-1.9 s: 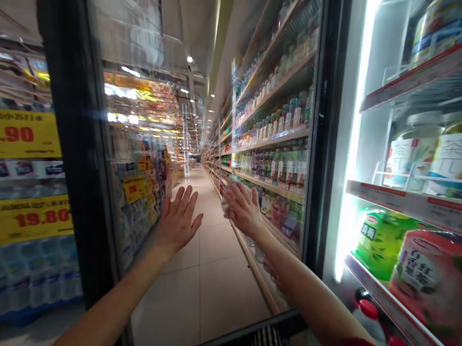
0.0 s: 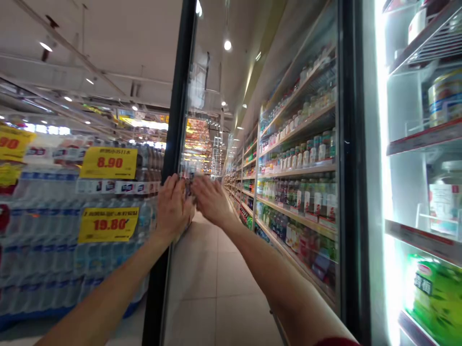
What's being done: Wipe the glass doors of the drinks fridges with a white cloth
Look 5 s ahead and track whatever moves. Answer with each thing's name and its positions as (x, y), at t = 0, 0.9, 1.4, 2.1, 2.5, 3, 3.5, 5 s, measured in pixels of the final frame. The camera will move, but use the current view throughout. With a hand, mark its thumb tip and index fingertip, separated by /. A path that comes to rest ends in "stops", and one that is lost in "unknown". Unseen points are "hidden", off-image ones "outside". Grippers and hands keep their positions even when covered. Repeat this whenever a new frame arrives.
white cloth: (196, 189) (232, 212) (273, 222) (280, 234) (286, 239) (273, 255) (293, 261) (256, 252)
left hand: (190, 198)/(185, 179) (221, 217)/(218, 199) (236, 228)/(230, 207) (243, 238)/(243, 219) (247, 246)/(251, 230) (248, 251)/(251, 234) (245, 260)/(249, 243) (226, 271)/(232, 255)
right hand: (202, 198)/(197, 186) (235, 221)/(229, 207) (275, 227)/(273, 212) (284, 243)/(282, 228) (288, 251)/(288, 235) (280, 266)/(277, 248) (290, 270)/(290, 252) (263, 259)/(259, 244)

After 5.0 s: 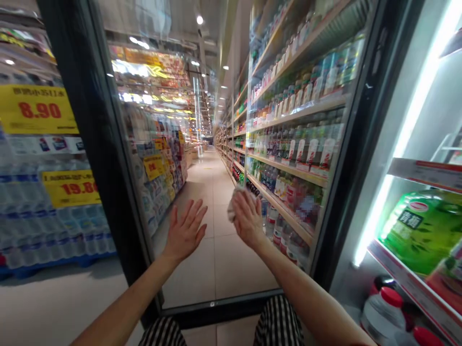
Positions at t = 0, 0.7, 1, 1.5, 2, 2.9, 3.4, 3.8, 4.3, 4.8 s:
white cloth: (237, 202) (234, 186) (167, 158) (175, 164) (215, 205) (221, 162) (221, 145) (221, 131) (205, 180) (211, 212)
left hand: (204, 223)/(207, 207) (243, 203)/(242, 184) (197, 177)/(192, 158) (193, 190)/(194, 173) (203, 208)/(213, 197) (224, 178)/(233, 165) (233, 178)/(241, 163) (234, 166)/(241, 147) (202, 196)/(211, 183) (199, 217)/(212, 208)
right hand: (245, 209)/(240, 194) (245, 202)/(247, 182) (261, 189)/(264, 171) (262, 194)/(264, 177) (264, 196)/(263, 179) (284, 192)/(292, 175) stops

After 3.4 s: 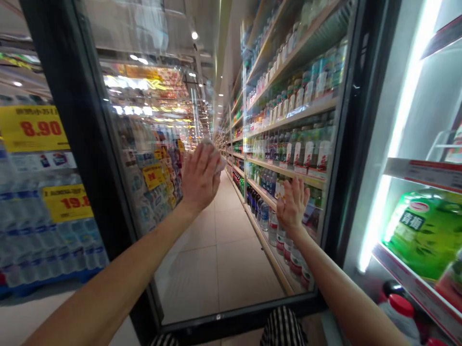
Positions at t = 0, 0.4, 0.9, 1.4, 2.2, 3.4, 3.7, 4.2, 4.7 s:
white cloth: (212, 157) (211, 143) (198, 192) (206, 223) (228, 185) (240, 170) (244, 170) (281, 165) (295, 180)
left hand: (226, 188)/(233, 172) (226, 176)/(232, 158) (196, 208)/(203, 194) (194, 229)/(206, 220) (224, 196)/(235, 182) (239, 192)/(249, 176) (242, 190)/(246, 168) (213, 198)/(203, 175) (213, 201)/(205, 180)
right hand: (280, 199)/(286, 182) (280, 199)/(286, 182) (279, 199)/(285, 182) (279, 199)/(285, 182) (279, 199)/(285, 182) (280, 199)/(286, 182) (255, 203)/(254, 183) (278, 182)/(275, 169) (287, 188)/(290, 172)

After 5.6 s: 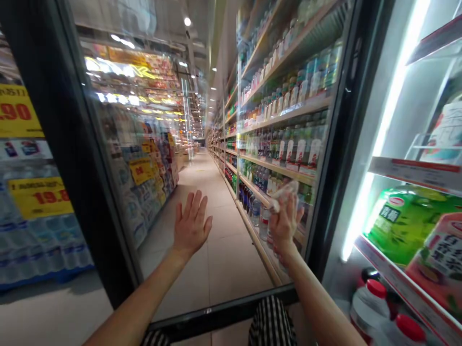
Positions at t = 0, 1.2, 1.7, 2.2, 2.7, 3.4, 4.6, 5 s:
white cloth: (284, 197) (231, 239) (244, 235) (274, 203) (298, 187) (255, 172) (193, 157) (124, 174)
left hand: (209, 216)/(206, 198) (208, 233)/(207, 215) (208, 235)/(207, 217) (208, 237)/(207, 218) (197, 221)/(197, 201) (194, 206)/(191, 185) (155, 184)/(139, 156) (107, 189)/(75, 159)
right hand: (271, 213)/(274, 198) (240, 251)/(234, 236) (249, 244)/(246, 229) (265, 218)/(267, 202) (279, 199)/(287, 183) (263, 182)/(260, 166) (203, 172)/(192, 154) (143, 190)/(121, 178)

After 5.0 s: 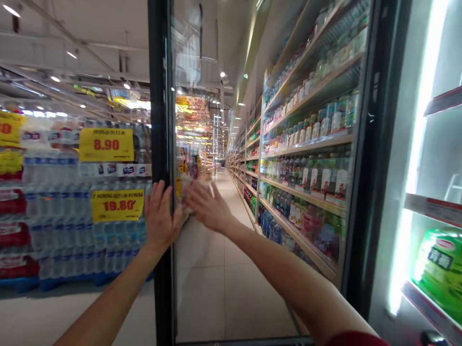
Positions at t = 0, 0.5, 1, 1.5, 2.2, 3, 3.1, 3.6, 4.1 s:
white cloth: (191, 196) (190, 235) (235, 231) (267, 205) (257, 226) (281, 215) (285, 216) (294, 201) (288, 210)
left hand: (181, 206)/(172, 186) (179, 212)/(171, 191) (211, 225)/(211, 207) (230, 228)/(231, 211) (238, 229)/(239, 212) (247, 223)/(249, 204) (249, 219)/(251, 201) (255, 207)/(257, 188) (256, 211)/(259, 192)
right hand: (200, 209)/(188, 199) (203, 235)/(189, 229) (243, 233)/(233, 224) (265, 226)/(259, 214) (260, 241)/(254, 230) (283, 223)/(281, 210) (284, 227)/(280, 217) (292, 215)/(287, 201) (294, 218)/(292, 204)

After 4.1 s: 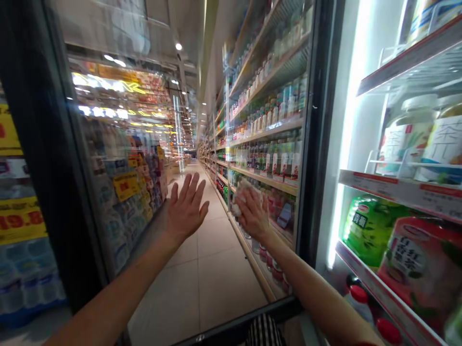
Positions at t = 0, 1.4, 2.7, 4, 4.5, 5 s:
white cloth: (244, 197) (288, 182) (260, 143) (148, 155) (192, 172) (212, 192)
left hand: (207, 202)/(207, 181) (211, 214)/(209, 194) (189, 189)/(180, 165) (189, 180)/(184, 158) (196, 186)/(191, 165) (205, 201)/(210, 185)
right hand: (250, 205)/(247, 190) (271, 195)/(276, 180) (252, 160)/(253, 143) (249, 182)/(253, 165) (244, 186)/(250, 168) (244, 188)/(249, 170)

